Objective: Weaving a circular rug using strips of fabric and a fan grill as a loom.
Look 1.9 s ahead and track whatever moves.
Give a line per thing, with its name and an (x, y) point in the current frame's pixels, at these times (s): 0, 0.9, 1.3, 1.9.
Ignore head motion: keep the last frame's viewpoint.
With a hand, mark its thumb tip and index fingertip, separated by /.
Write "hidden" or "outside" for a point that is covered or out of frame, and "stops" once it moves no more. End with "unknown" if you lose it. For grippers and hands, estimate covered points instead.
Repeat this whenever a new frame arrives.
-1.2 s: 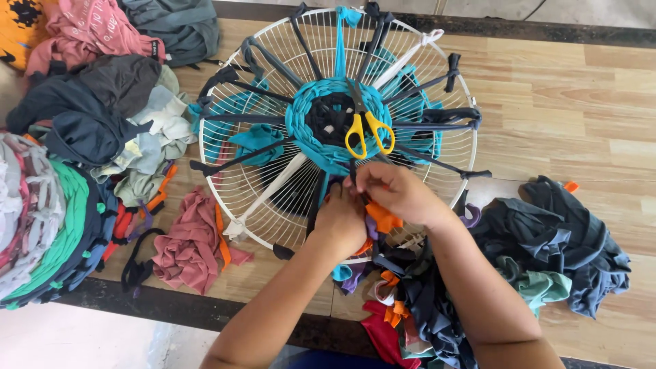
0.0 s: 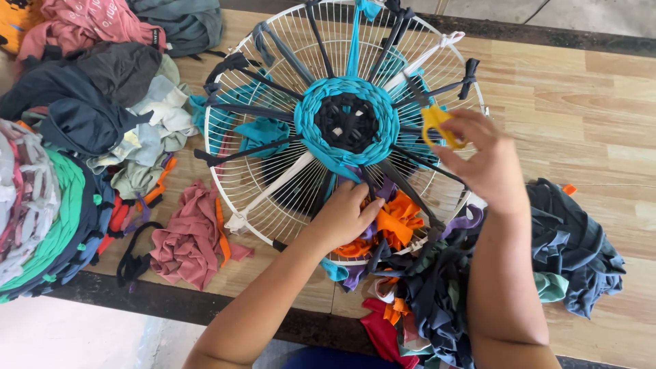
yellow-handled scissors: (433, 117) (485, 170) stops
orange and purple fabric strip bundle: (387, 219) (384, 218) (337, 213) (319, 207)
left hand: (380, 204)/(366, 197) (356, 245)/(365, 213) (312, 237)/(316, 200) (300, 200)/(301, 193)
right hand: (436, 148)/(445, 126) (494, 153)/(505, 140) (373, 189)/(354, 170) (341, 229)/(337, 216)

